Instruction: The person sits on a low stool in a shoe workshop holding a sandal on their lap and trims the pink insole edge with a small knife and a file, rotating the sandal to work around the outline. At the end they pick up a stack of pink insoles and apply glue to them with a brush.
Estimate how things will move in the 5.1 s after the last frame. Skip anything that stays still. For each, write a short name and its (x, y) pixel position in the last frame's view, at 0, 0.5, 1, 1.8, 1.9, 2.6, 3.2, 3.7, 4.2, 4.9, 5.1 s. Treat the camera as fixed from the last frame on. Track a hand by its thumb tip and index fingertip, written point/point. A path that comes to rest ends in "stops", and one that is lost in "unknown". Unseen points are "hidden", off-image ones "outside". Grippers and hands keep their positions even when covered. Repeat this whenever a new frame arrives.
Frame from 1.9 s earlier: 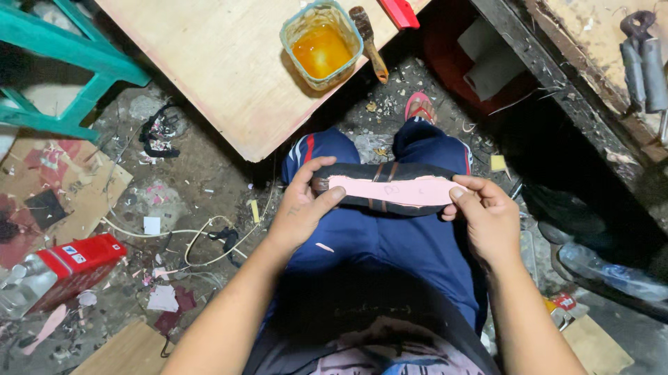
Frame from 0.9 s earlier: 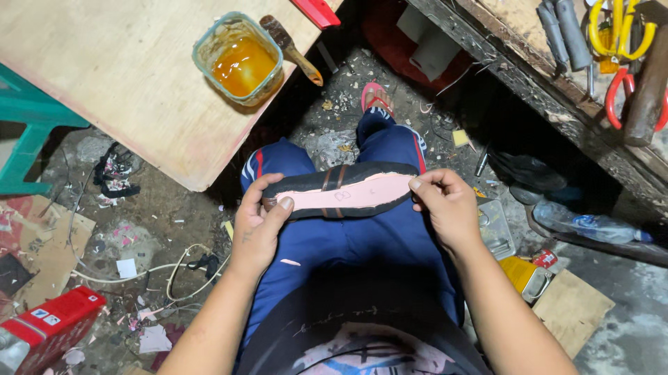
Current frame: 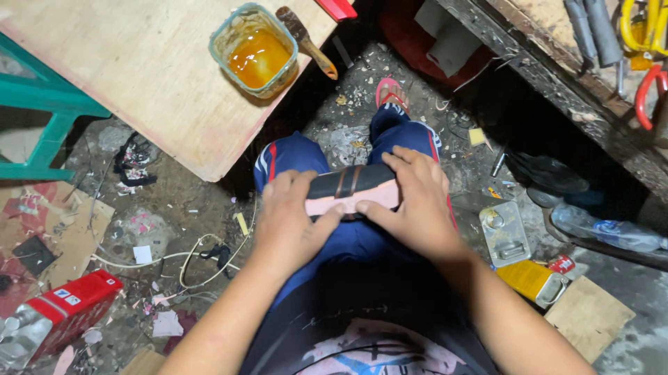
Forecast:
black shoe with pink insole on a wooden last: (353, 192) (351, 186) (361, 178) (358, 174) (358, 173) (351, 174) (363, 173) stops
wooden-handled hammer: (664, 120) (664, 120) (664, 120) (526, 191) (482, 200) (407, 205) (346, 206) (327, 209) (313, 208) (409, 221) (501, 221)
left hand: (331, 209)/(313, 174) (341, 204)/(319, 173) (340, 188)/(301, 157) (315, 171)/(307, 157) (316, 171)/(306, 156) (317, 169)/(307, 154) (318, 168)/(308, 154) (321, 197)/(310, 156) (321, 198)/(312, 157) (327, 188)/(334, 163) (329, 194)/(336, 163)
right hand: (369, 208)/(390, 159) (361, 207)/(379, 162) (487, 137)/(504, 114) (484, 223)/(508, 183) (461, 227)/(482, 189) (414, 237)/(423, 191) (385, 229)/(388, 188) (367, 222)/(371, 181) (370, 225)/(374, 183) (420, 239)/(433, 204) (455, 237)/(471, 205)

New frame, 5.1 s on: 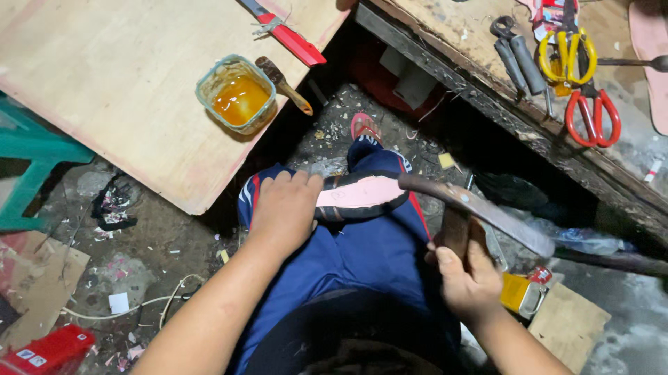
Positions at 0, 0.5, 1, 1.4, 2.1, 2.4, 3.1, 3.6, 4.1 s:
black shoe with pink insole on a wooden last: (340, 197) (342, 198) (343, 198) (341, 196) (347, 205) (359, 216) (340, 200) (225, 212) (212, 233)
wooden-handled hammer: (457, 222) (446, 205) (508, 227) (473, 227) (430, 207) (611, 108) (627, 81) hidden hidden
red-handled utility knife: (279, 30) (279, 30) (279, 30) (279, 30) (279, 30) (279, 30) (279, 30) (264, 19) (303, 11)
left hand: (310, 218)/(315, 189) (312, 223)/(314, 191) (313, 222)/(310, 187) (318, 223)/(309, 185) (330, 244)/(315, 203) (349, 246)/(347, 188) (336, 237)/(326, 177) (202, 197)/(202, 176) (190, 201)/(189, 182)
right hand: (430, 249)/(441, 218) (442, 239)/(458, 207) (406, 248)/(413, 213) (384, 244)/(391, 243) (425, 237)/(440, 226) (582, 142)/(617, 132) (554, 109)/(573, 93) (288, 51)/(294, 26) (303, 41)/(296, 31)

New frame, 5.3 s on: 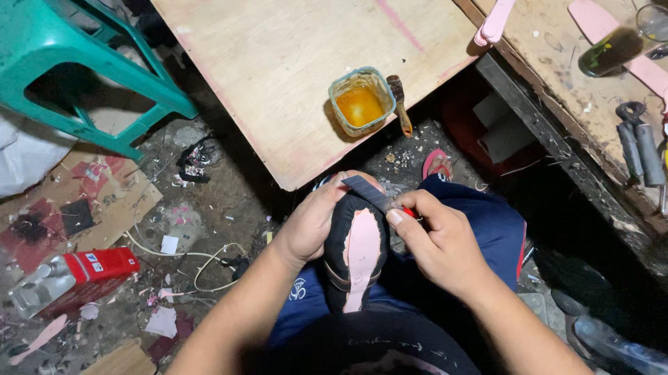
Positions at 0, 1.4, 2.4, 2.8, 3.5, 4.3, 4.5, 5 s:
black shoe with pink insole on a wooden last: (357, 250) (352, 241) (303, 200) (305, 203) (305, 202) (332, 210) (332, 213) (339, 214)
red-handled utility knife: (386, 203) (400, 234) (315, 228) (313, 228) (313, 222) (388, 195) (391, 198) (404, 197)
left hand: (341, 180)/(375, 187) (330, 168)/(366, 181) (248, 176)/(273, 161) (251, 184)/(274, 166) (257, 183)/(276, 169) (302, 194)/(321, 178) (302, 197)/(322, 181) (316, 197)/(334, 183)
right hand: (394, 218)/(395, 213) (402, 251)/(402, 242) (333, 256)/(322, 218) (331, 254)/(320, 212) (328, 248)/(317, 207) (347, 238)/(363, 208) (344, 225)/(359, 205) (357, 225)/(371, 204)

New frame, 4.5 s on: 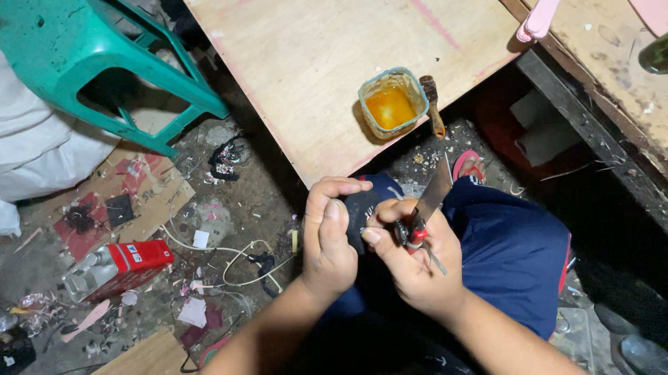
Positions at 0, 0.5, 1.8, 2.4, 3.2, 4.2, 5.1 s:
black shoe with pink insole on a wooden last: (362, 221) (370, 222) (373, 219) (310, 195) (344, 226) (368, 247) (368, 248)
red-handled utility knife: (426, 208) (440, 208) (442, 202) (460, 256) (409, 243) (401, 262) (399, 267)
left hand: (333, 204)/(352, 187) (347, 205)/(366, 190) (352, 204)/(371, 190) (280, 161)/(274, 142) (326, 168)/(331, 159) (362, 189)/(362, 189) (360, 191)/(360, 189)
right hand: (374, 233)/(391, 213) (388, 233)/(403, 213) (392, 223)/(408, 206) (447, 269)/(454, 257) (421, 260)/(406, 251) (410, 269)/(400, 252) (408, 277)/(398, 257)

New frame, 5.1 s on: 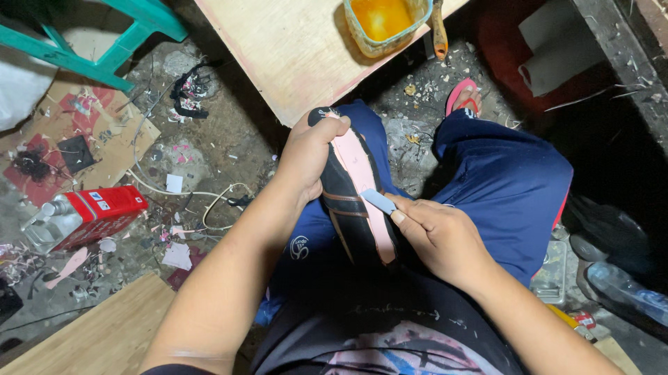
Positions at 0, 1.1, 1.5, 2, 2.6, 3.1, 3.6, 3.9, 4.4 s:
black shoe with pink insole on a wooden last: (353, 187) (352, 187) (351, 188) (350, 186) (372, 192) (381, 201) (394, 185) (388, 188) (388, 188)
red-handled utility knife: (387, 207) (394, 222) (395, 225) (403, 225) (454, 216) (471, 243) (483, 257) (448, 237) (448, 231)
left hand: (344, 121)/(344, 119) (343, 120)/(343, 117) (341, 121)/(340, 118) (338, 120)/(338, 118) (360, 138)/(355, 120) (362, 145)/(360, 127) (365, 144)/(366, 120) (354, 153)/(356, 132) (356, 153)/(358, 134)
right hand: (397, 218)/(386, 196) (404, 234)/(395, 212) (406, 239)/(397, 216) (415, 234)/(409, 210) (418, 244)/(432, 223) (448, 267)/(455, 250) (466, 281)/(490, 238) (455, 271)/(466, 233) (457, 261)/(459, 232)

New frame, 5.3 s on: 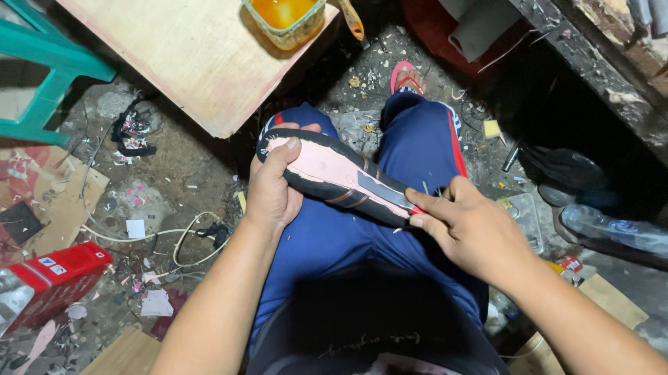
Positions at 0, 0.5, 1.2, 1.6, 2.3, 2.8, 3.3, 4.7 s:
black shoe with pink insole on a wooden last: (336, 175) (335, 174) (340, 177) (345, 184) (345, 184) (375, 179) (366, 175) (350, 202)
red-handled utility knife: (399, 200) (390, 193) (469, 203) (449, 183) (491, 168) outside outside outside
left hand: (293, 144)/(295, 127) (293, 144)/(296, 127) (298, 148)/(298, 126) (316, 165)/(313, 134) (302, 157)/(302, 132) (344, 159)/(340, 112) (306, 138)/(326, 113) (292, 163)/(387, 179)
right hand: (412, 223)/(407, 195) (402, 214)/(399, 187) (437, 230)/(443, 187) (418, 196)/(430, 171) (464, 195)/(475, 166) outside outside (446, 157)/(422, 143)

